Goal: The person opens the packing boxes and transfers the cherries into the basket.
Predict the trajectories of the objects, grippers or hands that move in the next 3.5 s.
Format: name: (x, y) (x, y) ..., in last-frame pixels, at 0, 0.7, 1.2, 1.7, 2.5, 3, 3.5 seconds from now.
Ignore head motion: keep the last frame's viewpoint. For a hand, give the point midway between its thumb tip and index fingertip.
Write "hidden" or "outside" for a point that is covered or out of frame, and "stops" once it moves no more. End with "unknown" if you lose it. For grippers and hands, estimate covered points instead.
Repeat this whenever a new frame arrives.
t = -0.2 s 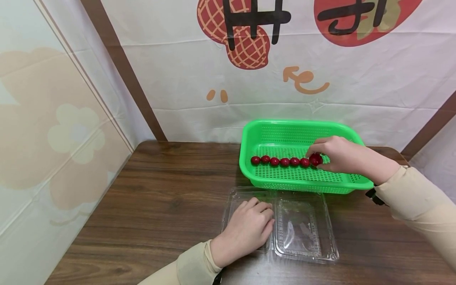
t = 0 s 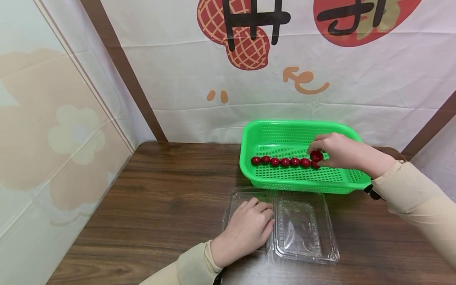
dark red cherry: (316, 156) (319, 149) (320, 147) (320, 151) (324, 156) (324, 159) (324, 161)
right hand: (304, 160) (308, 152) (309, 150) (311, 152) (311, 156) (311, 157) (311, 160)

